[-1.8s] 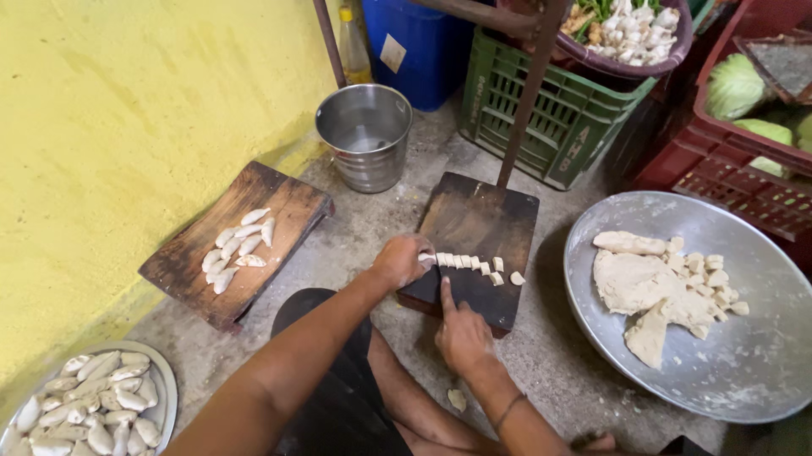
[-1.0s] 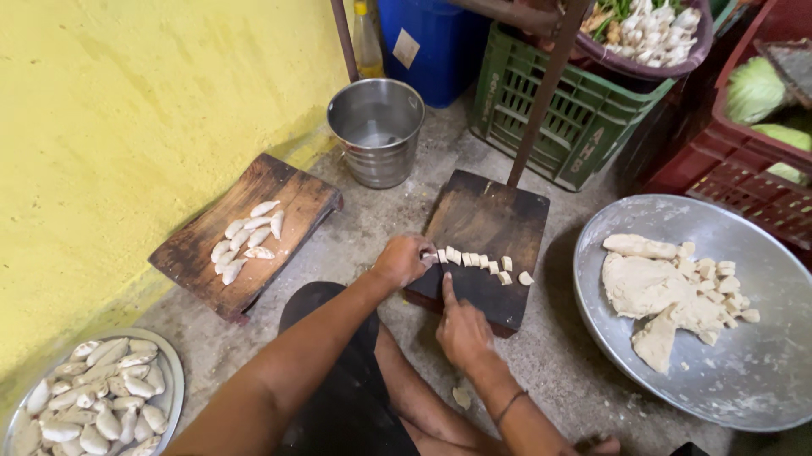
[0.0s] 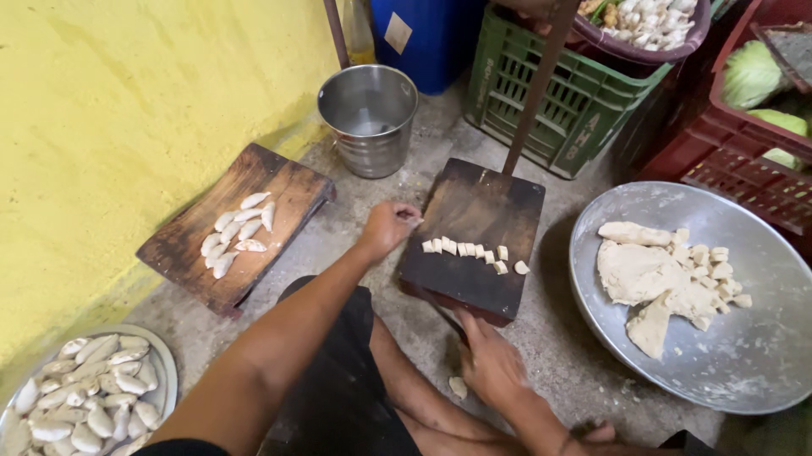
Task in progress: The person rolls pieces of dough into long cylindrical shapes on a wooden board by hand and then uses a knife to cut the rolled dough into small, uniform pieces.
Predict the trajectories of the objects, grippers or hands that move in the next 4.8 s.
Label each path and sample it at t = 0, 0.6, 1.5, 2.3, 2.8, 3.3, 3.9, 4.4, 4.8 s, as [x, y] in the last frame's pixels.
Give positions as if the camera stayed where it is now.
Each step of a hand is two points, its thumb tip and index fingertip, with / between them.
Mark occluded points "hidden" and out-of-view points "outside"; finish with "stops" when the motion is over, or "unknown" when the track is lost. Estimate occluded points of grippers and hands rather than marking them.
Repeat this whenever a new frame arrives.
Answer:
red-handled knife: [453, 322] [460, 355] stops
bunch of small dough pieces: [471, 251] [469, 258] [745, 252] hidden hidden hidden hidden hidden hidden
long piece of dough: [650, 328] [650, 328] [650, 328] [642, 268] [476, 263] [491, 256] [453, 256] [446, 254] [460, 245]
tiny dough scrap: [417, 220] [450, 239] [450, 239] [440, 240] hidden hidden hidden hidden hidden
left hand: [416, 223]/[414, 220] [447, 275]/[448, 248] [698, 229]/[718, 213] [439, 243]/[443, 237] [457, 249]/[467, 232] [493, 216]/[478, 191] [421, 226]/[412, 217] [414, 228]/[411, 247] [417, 226]/[412, 247]
right hand: [464, 349]/[460, 311] [479, 290]/[490, 247] [727, 265]/[720, 240] [635, 289]/[658, 279] [488, 281]/[484, 254] [506, 237]/[516, 218] [467, 266]/[467, 254] [455, 223]/[474, 202] [455, 196]/[477, 194]

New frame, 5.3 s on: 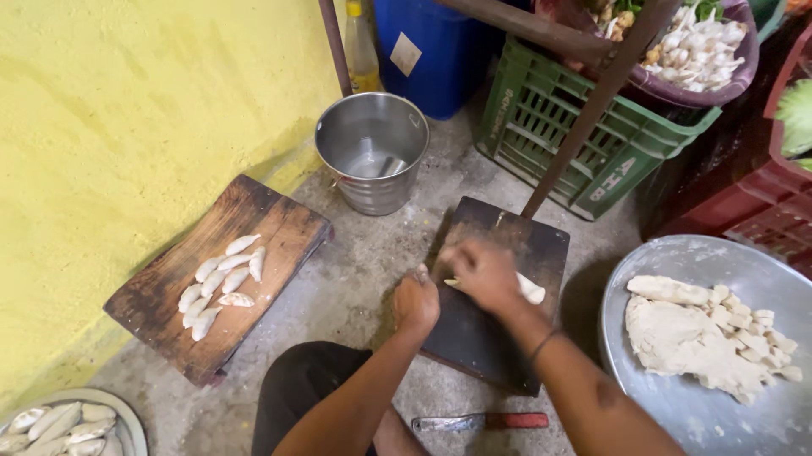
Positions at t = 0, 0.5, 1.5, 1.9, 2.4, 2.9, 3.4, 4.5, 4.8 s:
long piece of dough: [518, 286] [508, 301] [504, 293] [518, 332] [549, 315] [509, 291] [491, 280] [534, 277] [534, 262]
right hand: [450, 256]/[457, 251] [522, 298]/[528, 292] [465, 233]/[479, 258] [497, 284]/[504, 283] [470, 280]/[484, 252] [463, 235]/[486, 228] [478, 222]/[493, 240] [443, 242]/[461, 209] [443, 217]/[465, 191]

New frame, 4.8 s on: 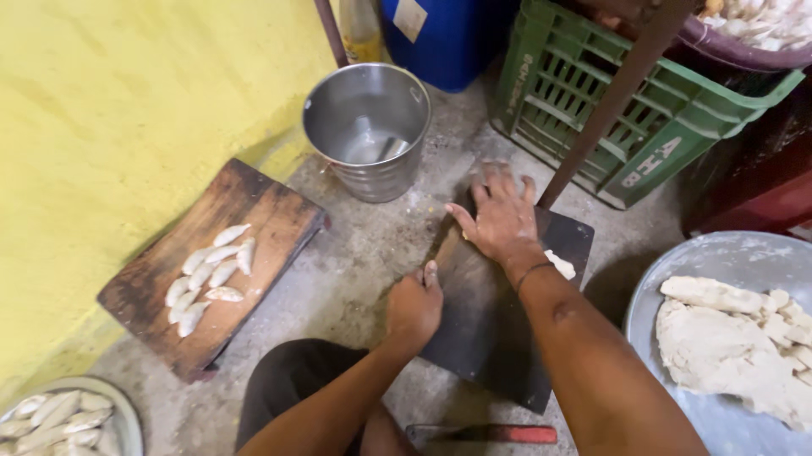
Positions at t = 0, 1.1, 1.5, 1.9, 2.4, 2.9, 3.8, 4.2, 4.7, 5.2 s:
long piece of dough: [553, 262] [544, 287] [523, 308] [509, 310] [548, 420] [572, 384] [552, 394] [492, 340] [518, 303] [519, 272]
left hand: [431, 263]/[428, 284] [423, 258]/[426, 271] [418, 260]/[419, 265] [488, 356]/[491, 306] [564, 411]/[545, 406] [565, 415]/[544, 403] [547, 389]/[532, 378] [509, 358]/[495, 306] [533, 273]/[510, 220] [520, 251]/[503, 211]
right hand: [449, 208]/[475, 177] [437, 251]/[462, 202] [434, 275]/[476, 232] [489, 313]/[504, 298] [654, 343]/[607, 401] [596, 367]/[606, 378] [661, 301]/[634, 348] [558, 305]/[549, 299] [568, 245]/[563, 237] [541, 324]/[571, 305]

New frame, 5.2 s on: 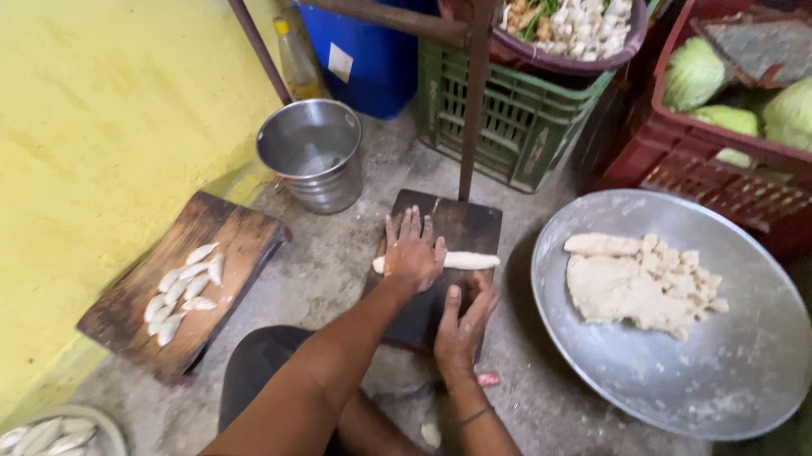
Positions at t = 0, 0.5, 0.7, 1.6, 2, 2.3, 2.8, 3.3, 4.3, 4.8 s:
long piece of dough: [444, 261] [443, 281] [450, 259] [448, 287] [433, 243] [449, 259] [452, 297] [466, 311] [483, 288] [461, 307]
left hand: [441, 243]/[425, 215] [450, 278]/[445, 247] [456, 242]/[442, 205] [422, 306]/[425, 272] [425, 203]/[397, 175] [433, 253]/[442, 224] [448, 313]/[434, 295] [480, 323]/[470, 290] [502, 301]/[490, 306] [476, 308]/[456, 306]
right hand: [451, 288]/[474, 272] [452, 295]/[479, 282] [451, 283]/[474, 271] [436, 298]/[443, 274] [441, 218]/[467, 196] [440, 247]/[469, 224] [470, 288]/[475, 282] [510, 208]/[511, 269] [471, 237]/[474, 234] [566, 227]/[535, 282]

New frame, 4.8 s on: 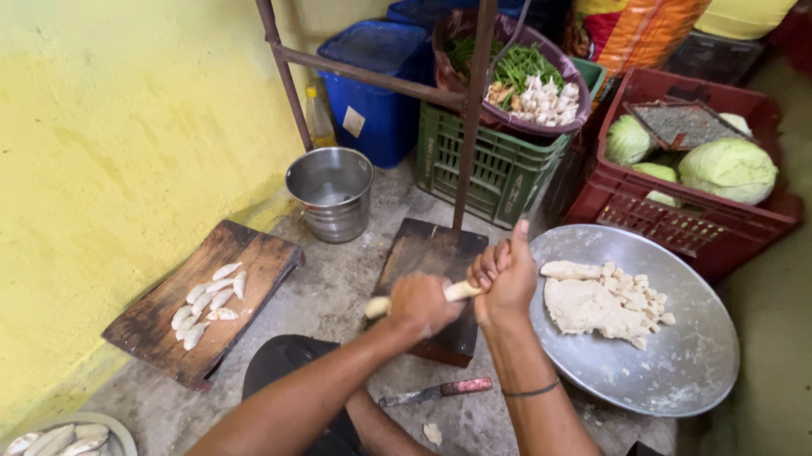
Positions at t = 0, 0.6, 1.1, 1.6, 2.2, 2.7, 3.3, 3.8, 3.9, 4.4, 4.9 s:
red-handled knife: [438, 391] [438, 391] [438, 391] [438, 391] [438, 391] [438, 391] [438, 391] [452, 392] [445, 405] [476, 311] [463, 310]
long piece of dough: [452, 293] [396, 295] [402, 277] [406, 294] [389, 270] [412, 261] [393, 293] [400, 291] stops
left hand: [463, 297]/[446, 298] [424, 291]/[419, 268] [426, 249]/[419, 217] [424, 318]/[427, 286] [429, 251]/[420, 224] [431, 238]/[428, 210] [420, 308]/[410, 276] [425, 291]/[414, 264] [423, 289]/[415, 265] [450, 300]/[453, 289] [451, 299]/[451, 296]
right hand: [527, 225]/[507, 266] [429, 298]/[432, 279] [430, 251]/[455, 237] [433, 317]/[437, 291] [438, 252]/[459, 234] [432, 233]/[460, 213] [438, 319]/[452, 289] [466, 406]/[464, 392] [480, 414]/[473, 404] [470, 334]/[480, 320] [459, 353]/[469, 309]

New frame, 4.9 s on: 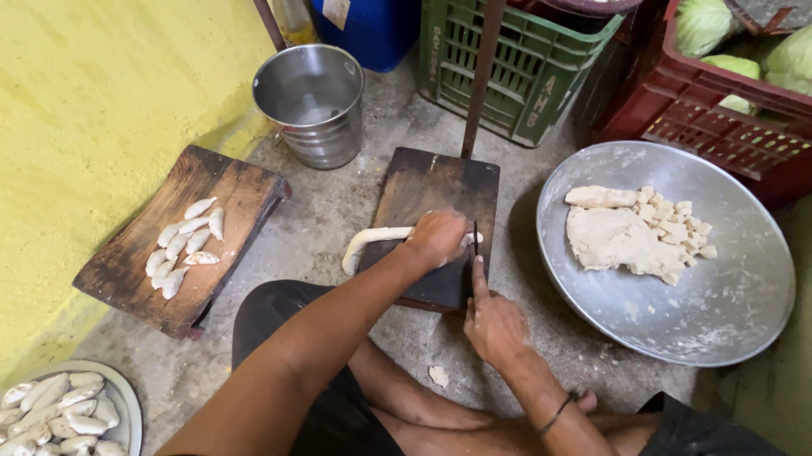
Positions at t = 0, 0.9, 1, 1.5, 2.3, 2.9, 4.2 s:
red-handled knife: [477, 256] [479, 264] [471, 259] [470, 267] [459, 264] [444, 257] [419, 255]
long piece of dough: [403, 233] [401, 236] [400, 238] [398, 231] [405, 240] [394, 240] [379, 236]
left hand: [464, 241]/[464, 237] [458, 244]/[461, 232] [456, 243]/[460, 233] [455, 239]/[459, 226] [440, 243]/[442, 230] [434, 242]/[433, 232] [414, 242]/[412, 235]
right hand: [471, 305]/[484, 255] [476, 316]/[485, 265] [473, 311]/[480, 260] [468, 322]/[475, 269] [458, 319]/[465, 267] [449, 309]/[454, 259] [426, 305]/[425, 254]

